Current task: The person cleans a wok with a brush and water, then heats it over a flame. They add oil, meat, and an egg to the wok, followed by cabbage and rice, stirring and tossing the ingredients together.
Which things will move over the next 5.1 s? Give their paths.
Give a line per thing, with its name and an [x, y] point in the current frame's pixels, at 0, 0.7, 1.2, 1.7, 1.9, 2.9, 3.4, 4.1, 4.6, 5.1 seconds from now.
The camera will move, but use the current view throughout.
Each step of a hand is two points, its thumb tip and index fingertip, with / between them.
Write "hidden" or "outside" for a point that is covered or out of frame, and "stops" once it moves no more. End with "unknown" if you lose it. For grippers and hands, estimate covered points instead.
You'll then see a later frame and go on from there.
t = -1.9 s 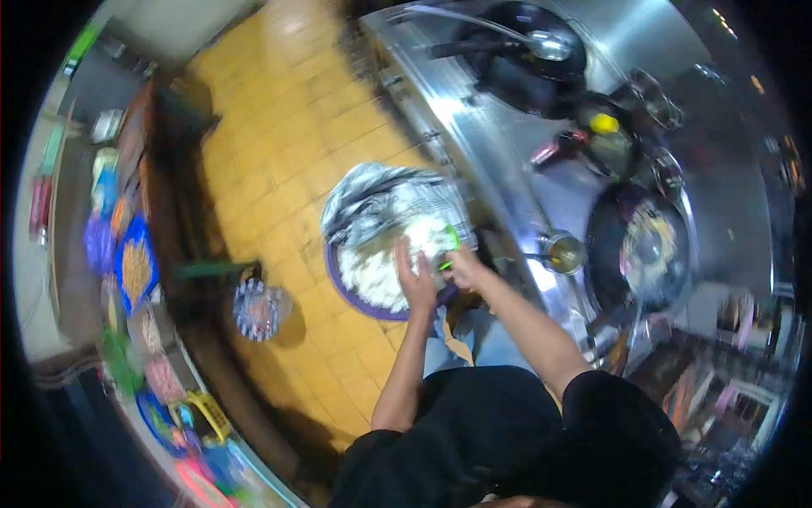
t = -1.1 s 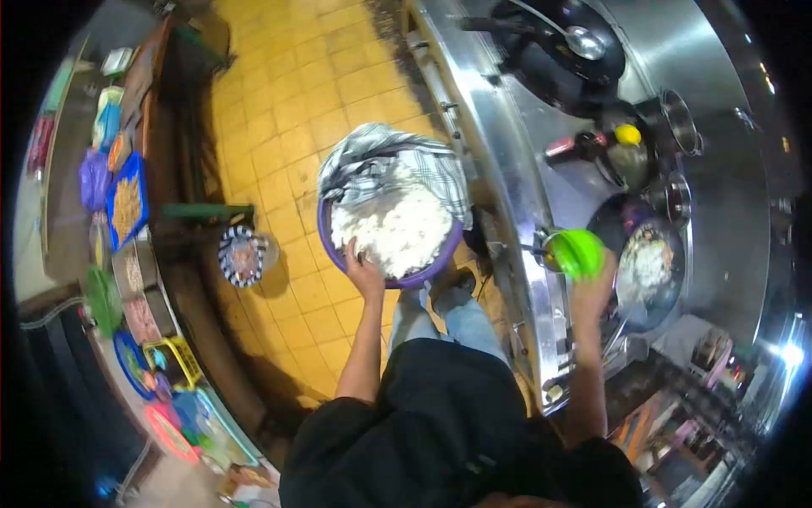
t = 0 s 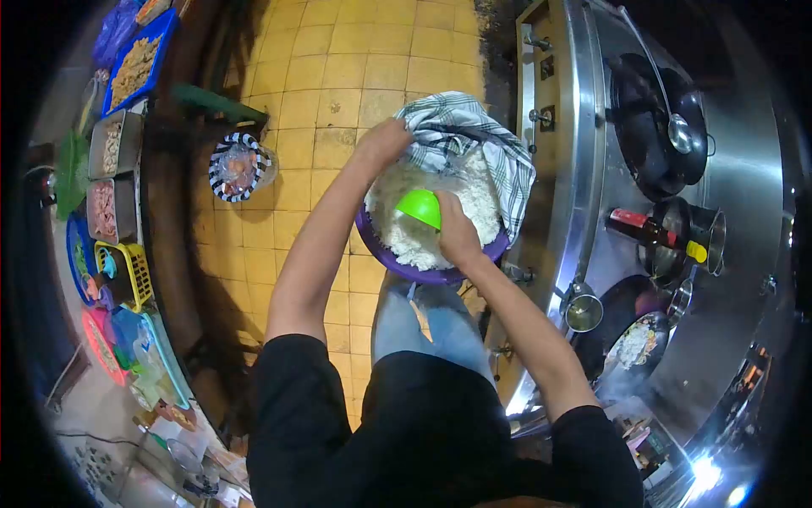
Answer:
green plastic scoop bowl: [420, 208] [397, 163] [430, 212] [434, 208] [464, 217] [634, 394] [589, 338] [511, 273] stops
black long-handled wok: [634, 352] [634, 352] [634, 352] [634, 352] [634, 352] [634, 352] [634, 352] [634, 352] [635, 369] [641, 377]
long metal ladle with dark grip: [588, 396] [588, 396] [588, 396] [588, 396] [588, 396] [588, 396] [588, 396] [615, 404] [648, 459] [665, 459]
left hand: [400, 141]/[405, 133] [377, 227]/[359, 222] [370, 239]/[366, 236] [373, 239]/[365, 238] [381, 239]/[360, 236] [691, 399]/[693, 390] [561, 318]/[570, 312] [657, 377]/[663, 369] [685, 390]/[692, 389] [688, 395]/[691, 399]
right hand: [445, 218]/[439, 189] [423, 164]/[409, 141] [456, 215]/[442, 191] [455, 218]/[452, 192] [477, 223]/[475, 198] [622, 386]/[632, 386] [601, 404]/[609, 402] [574, 420]/[573, 417] [634, 476]/[635, 470] [676, 466]/[672, 459]

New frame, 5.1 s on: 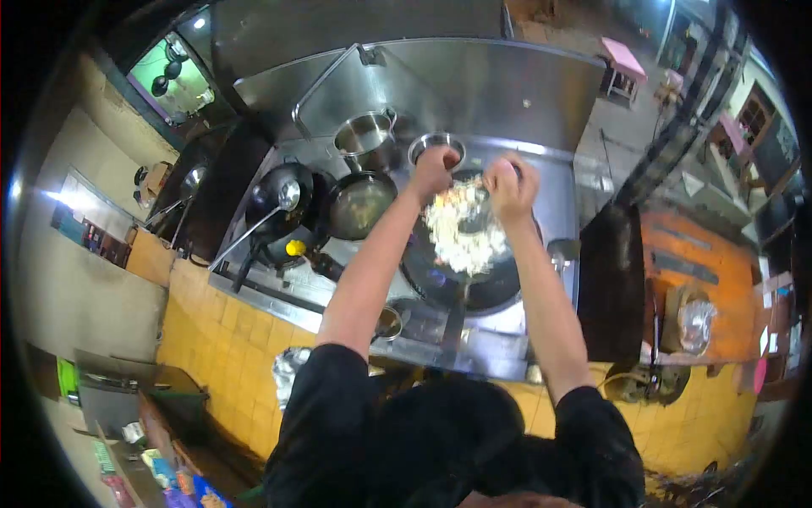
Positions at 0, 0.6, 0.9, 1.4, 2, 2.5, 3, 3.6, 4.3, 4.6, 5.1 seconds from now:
black long-handled wok: [471, 224] [469, 223] [467, 226] [463, 226] [449, 225] [449, 225] [449, 225] [449, 225] [462, 225] [460, 231] [432, 267]
long metal ladle with dark grip: [488, 207] [477, 226] [470, 218] [468, 217] [453, 211] [442, 225] [465, 231] [454, 205] [453, 232] [480, 273] [471, 302]
left hand: [446, 169]/[455, 155] [445, 186]/[452, 171] [446, 183]/[452, 170] [428, 202]/[438, 188] [399, 322]/[398, 321] [404, 355]/[411, 347] [365, 357]/[359, 355] [403, 356]/[399, 349] [465, 329]/[456, 328] [479, 320]/[478, 325] [472, 361]/[470, 368]
right hand: [499, 169]/[496, 182] [497, 162]/[488, 179] [494, 157]/[484, 171] [475, 157]/[469, 165] [474, 144]/[472, 162] [466, 147]/[463, 168] [474, 162]/[474, 180] [490, 165]/[486, 179] [467, 235]/[469, 226] [500, 318]/[502, 312] [527, 358]/[518, 331]

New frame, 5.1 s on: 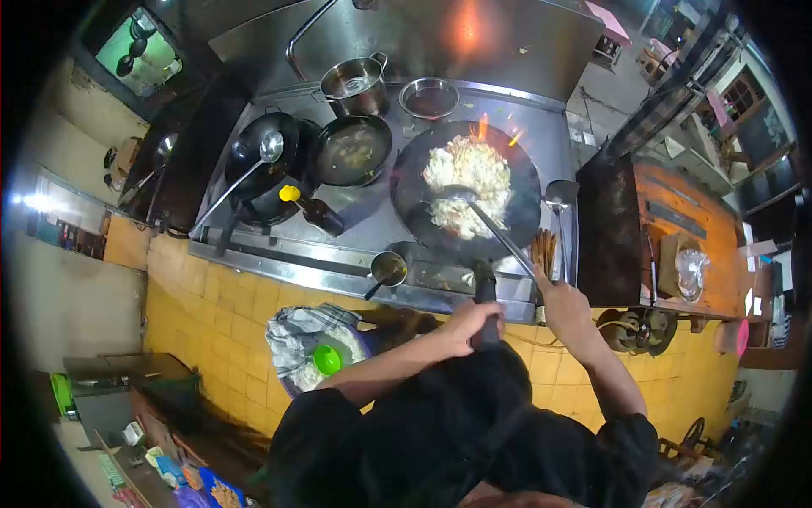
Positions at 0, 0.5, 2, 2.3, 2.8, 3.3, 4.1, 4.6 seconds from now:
black long-handled wok: [467, 190] [465, 185] [466, 187] [463, 168] stops
long metal ladle with dark grip: [496, 234] [528, 206] [524, 219] [496, 215] [470, 150] [462, 158] [471, 156] [476, 162]
left hand: [498, 297]/[496, 305] [476, 277]/[474, 283] [482, 293]/[479, 299] [469, 257]/[465, 258] [458, 266]/[448, 263] [414, 282]/[419, 289] [430, 285]/[431, 288] [429, 288]/[430, 289]
right hand: [554, 291]/[542, 263] [568, 283]/[568, 254] [570, 280]/[571, 258] [517, 258]/[520, 255] [501, 110]/[492, 125] [507, 78]/[502, 102] [503, 96]/[499, 121] [496, 92]/[494, 110]

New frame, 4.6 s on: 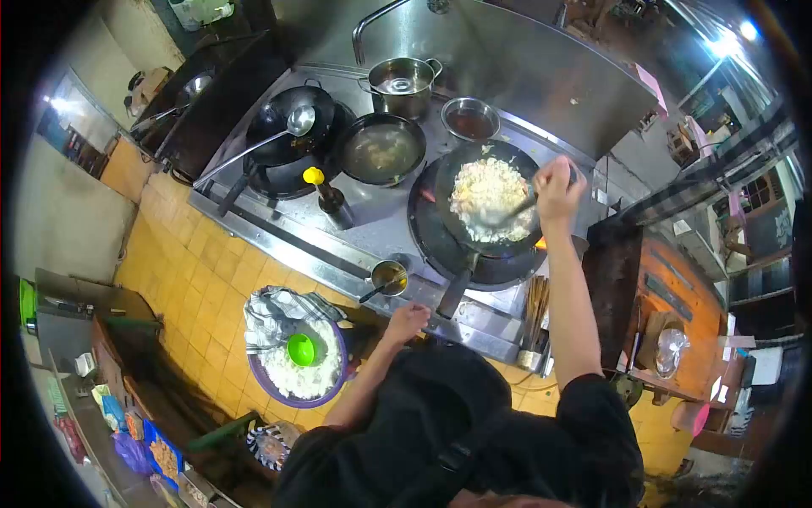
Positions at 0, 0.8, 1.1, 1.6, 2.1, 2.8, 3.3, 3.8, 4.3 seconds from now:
black long-handled wok: [490, 198] [490, 198] [490, 198] [490, 198] [490, 198] [490, 198] [490, 198] [499, 201] [505, 228]
long metal ladle with dark grip: [520, 207] [535, 196] [538, 209] [538, 181] [514, 183] [522, 210] [523, 209] [503, 258] [526, 300]
left hand: [427, 309]/[427, 309] [420, 309]/[420, 310] [418, 310]/[418, 311] [411, 312]/[415, 315] [414, 309]/[417, 315] outside/[501, 476] [434, 498]/[487, 469] [477, 293]/[475, 299] [482, 310]/[477, 316]
right hand: [560, 147]/[552, 163] [563, 154]/[557, 171] [562, 156]/[553, 171] [575, 149]/[568, 156] [567, 136]/[554, 156] [571, 168]/[556, 181] [583, 184]/[562, 195] [506, 288]/[503, 284] [557, 360]/[557, 339]

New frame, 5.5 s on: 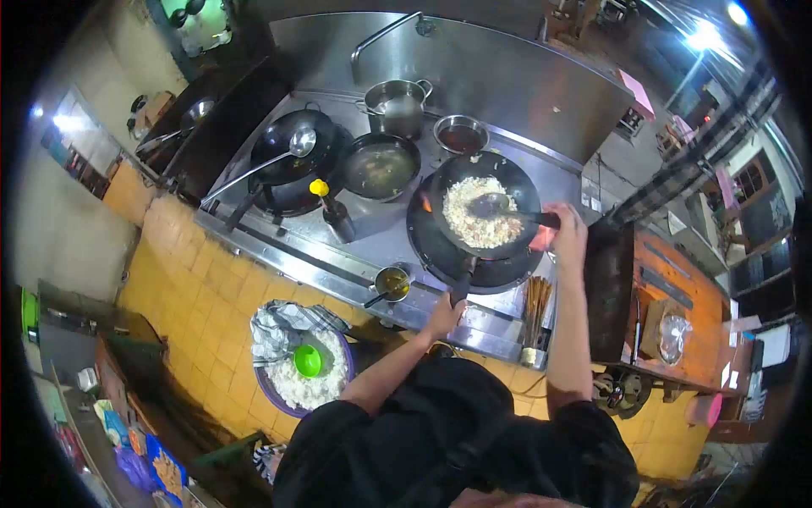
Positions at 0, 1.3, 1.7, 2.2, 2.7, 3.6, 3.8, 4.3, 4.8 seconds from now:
long metal ladle with dark grip: [518, 215] [525, 195] [511, 187] [508, 180] [517, 176] [522, 198] [517, 185] [505, 175] [486, 207]
right hand: [559, 205]/[549, 207] [553, 166]/[549, 175] [549, 159]/[544, 170] [550, 144]/[546, 158] [517, 156]/[521, 166] [555, 164]/[546, 174] [558, 159]/[549, 173] [563, 134]/[550, 153] [536, 181]/[520, 188]

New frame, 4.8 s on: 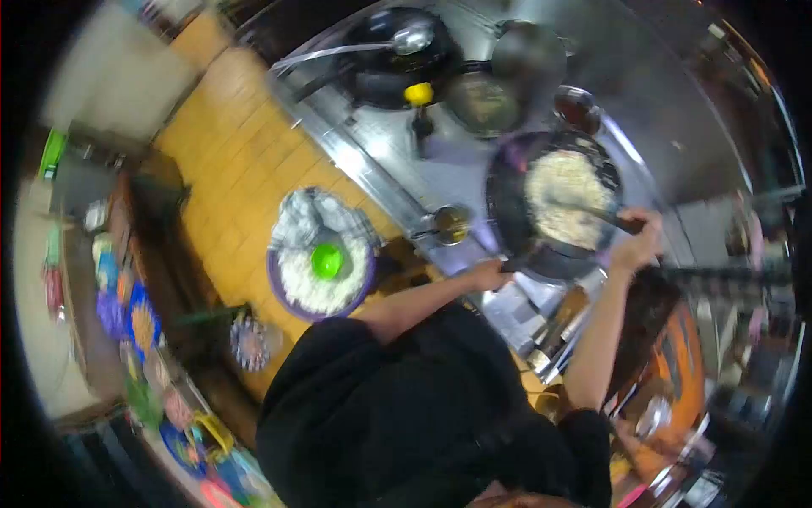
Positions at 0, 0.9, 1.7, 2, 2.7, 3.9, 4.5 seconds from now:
black long-handled wok: [571, 196] [548, 215] [576, 198] [577, 197] [574, 222] [573, 196] [573, 195]
long metal ladle with dark grip: [594, 212] [564, 275] [568, 252] [568, 256] [570, 281] [613, 214] [614, 214]
left hand: [514, 275]/[506, 273] [536, 311]/[532, 319] [527, 273]/[524, 269] [532, 271]/[527, 267] [539, 300]/[532, 309] [504, 274]/[497, 262] [503, 272]/[498, 263]
right hand: [655, 221]/[635, 216] [571, 365]/[581, 334] [555, 294]/[561, 296] [567, 301]/[571, 307] [571, 357]/[584, 330] [663, 200]/[649, 210] [662, 194]/[648, 204]

